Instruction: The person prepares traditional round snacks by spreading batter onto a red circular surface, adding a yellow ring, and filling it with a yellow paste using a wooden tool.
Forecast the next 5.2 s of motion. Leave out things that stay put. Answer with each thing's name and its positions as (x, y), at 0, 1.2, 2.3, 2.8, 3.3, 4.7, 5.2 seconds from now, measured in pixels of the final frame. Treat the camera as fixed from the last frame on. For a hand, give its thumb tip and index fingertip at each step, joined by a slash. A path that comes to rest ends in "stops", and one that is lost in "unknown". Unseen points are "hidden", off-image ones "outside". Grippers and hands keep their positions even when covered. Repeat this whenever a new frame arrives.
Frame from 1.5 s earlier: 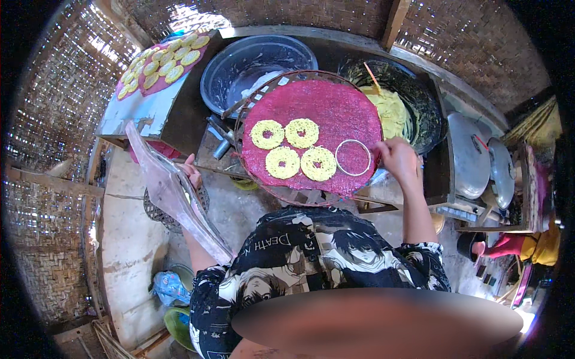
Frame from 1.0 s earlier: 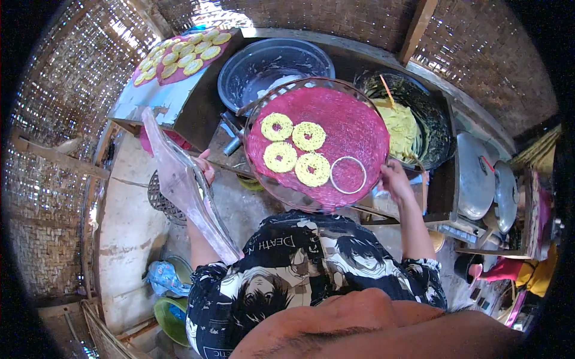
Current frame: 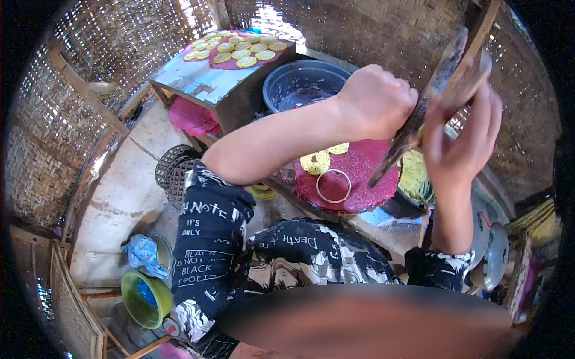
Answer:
wooden press base with metal barrel: (418, 112) (165, 148) (127, 163) (289, 146) (286, 149) (248, 134) (277, 146)
wooden press plunger: (458, 94) (230, 104) (187, 140) (242, 157) (296, 175) (254, 183) (251, 192)
wooden dough spatula: hidden (425, 208) (431, 211) (402, 149) (375, 143) (345, 128) (343, 149)
left hand: (400, 109)/(395, 103) (153, 134)/(168, 117) (124, 155)/(131, 144) (292, 147)/(294, 122) (298, 147)/(295, 125) (261, 129)/(272, 119) (283, 140)/(274, 132)
right hand: (432, 96)/(461, 71) (413, 198)/(422, 199) (425, 202)/(431, 211) (409, 164)/(390, 164) (346, 141)/(346, 126) (362, 130)/(369, 117) (323, 143)/(322, 134)

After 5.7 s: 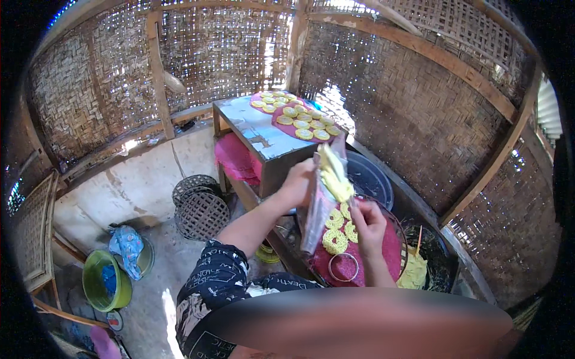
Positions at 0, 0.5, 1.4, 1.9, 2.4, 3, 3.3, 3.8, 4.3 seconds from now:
wooden press base with metal barrel: (322, 190) (316, 185) (311, 179) (307, 171) (312, 178) (279, 169) (324, 209) (284, 187) (336, 201)
wooden press plunger: (294, 227) (317, 214) (311, 223) (313, 220) (304, 242) (328, 208) (361, 199) (338, 197) (369, 256)
wooden dough spatula: (349, 197) (350, 204) (361, 210) (414, 220) (357, 233) (361, 257) (370, 253) (430, 278) (412, 302)
left hand: (322, 168)/(325, 164) (315, 170)/(321, 171) (327, 170)/(338, 166) (325, 174)/(332, 169) (294, 193)/(303, 197) (305, 184)/(302, 176) (339, 200)/(338, 192) (305, 177)/(309, 171) (339, 229)/(355, 198)
right hand: (353, 211)/(353, 207) (358, 218)/(366, 217) (371, 225)/(378, 226) (415, 238)/(417, 235) (364, 242)/(373, 238) (366, 269)/(371, 265) (372, 263)/(372, 262) (431, 281)/(434, 287) (411, 249)/(363, 238)

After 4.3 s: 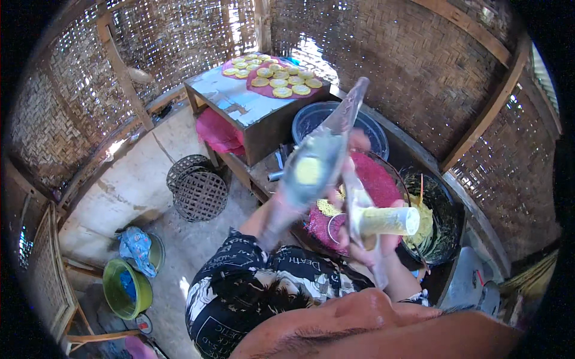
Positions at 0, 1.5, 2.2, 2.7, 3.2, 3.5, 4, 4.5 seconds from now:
wooden press base with metal barrel: (312, 166) (356, 222) (349, 218) (354, 225) (347, 189) (289, 195) (261, 198) (264, 196)
wooden press plunger: (364, 221) (384, 212) (365, 206) (370, 219) (363, 181) (279, 183) (238, 185) (242, 184)
left hand: (322, 199)/(334, 159) (330, 129)/(365, 143) (312, 134)/(328, 152) (319, 151)/(332, 172) (339, 193)/(344, 172) (293, 179)/(298, 172) (271, 184)/(269, 174) (269, 178)/(270, 170)
right hand: (410, 206)/(352, 201) (408, 229)/(372, 243) (383, 222)/(372, 239) (387, 238)/(382, 251) (367, 216)/(367, 203) (359, 221)/(364, 223) (359, 227)/(362, 229) (360, 227)/(364, 229)

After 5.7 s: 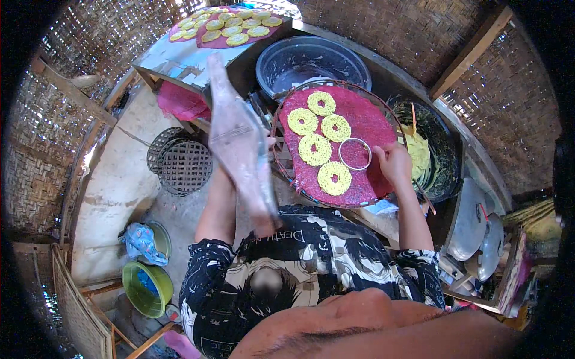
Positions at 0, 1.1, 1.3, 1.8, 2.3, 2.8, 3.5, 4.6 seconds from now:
wooden press base with metal barrel: (259, 153) (361, 145) (355, 135) (365, 152) (362, 107) (261, 137) (247, 146) (246, 147)
wooden press plunger: (235, 139) (373, 138) (367, 130) (378, 147) (377, 106) (243, 130) (226, 136) (227, 137)
left hand: (256, 131)/(257, 122) (316, 73)/(340, 79) (309, 64)/(332, 71) (318, 82)/(335, 94) (344, 90)/(352, 81) (261, 124)/(259, 113) (244, 126)/(246, 115) (239, 125)/(246, 111)
right hand: (375, 152)/(378, 152) (394, 155)/(386, 176) (386, 147)/(382, 167) (396, 163)/(396, 182) (387, 134)/(377, 143) (366, 162)/(372, 138) (365, 162)/(368, 137) (371, 146)/(374, 144)

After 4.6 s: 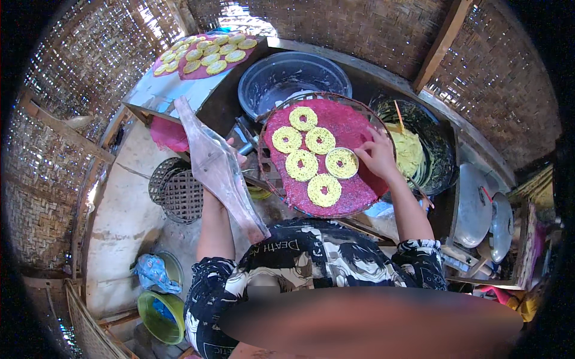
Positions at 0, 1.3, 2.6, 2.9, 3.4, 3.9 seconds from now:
thin ring mold: (341, 163) (367, 180) stops
wooden press base with metal barrel: (234, 172) (218, 179) (294, 135) (255, 124) (150, 155) (107, 215)
wooden press plunger: (214, 166) (200, 174) (456, 168) (380, 110) (214, 99) (138, 151)
wooden dough spatula: (424, 197) (424, 197) (424, 197) (418, 191) (409, 181) (417, 181)
left hand: (223, 153)/(229, 139) (215, 153)/(222, 144) (301, 143)/(307, 113) (266, 124)/(276, 101) (138, 140)/(150, 123) (98, 206)/(102, 189)
right hand: (357, 152)/(360, 149) (385, 181)/(390, 182) (491, 161)/(507, 140) (428, 150)/(444, 128) (403, 182)/(407, 179) (408, 184)/(409, 182)

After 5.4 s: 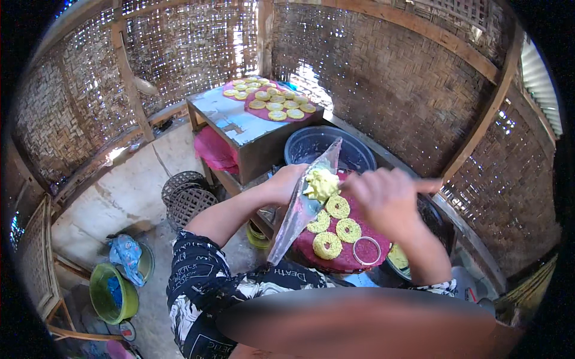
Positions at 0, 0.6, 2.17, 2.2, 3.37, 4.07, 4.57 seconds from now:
wooden press base with metal barrel: (307, 197) (292, 188) (289, 188) (287, 189) (306, 179) (277, 151) (286, 137)
wooden press plunger: hidden (264, 217) (261, 217) (259, 217) (300, 209) (295, 203) (328, 204)
wooden dough spatula: (377, 185) (358, 185) (350, 184) (350, 186) (345, 162) (376, 203) hidden
left hand: (316, 200)/(318, 181) (295, 183)/(289, 171) (293, 182)/(291, 173) (293, 182)/(290, 174) (313, 173)/(314, 158) (302, 166)/(301, 141) (293, 154)/(298, 150)
right hand: (360, 193)/(359, 180) (366, 194)/(377, 189) (324, 189)/(319, 179) (328, 190)/(322, 179) (351, 172)/(357, 170) (381, 216)/(383, 209) (385, 235)/(369, 215)

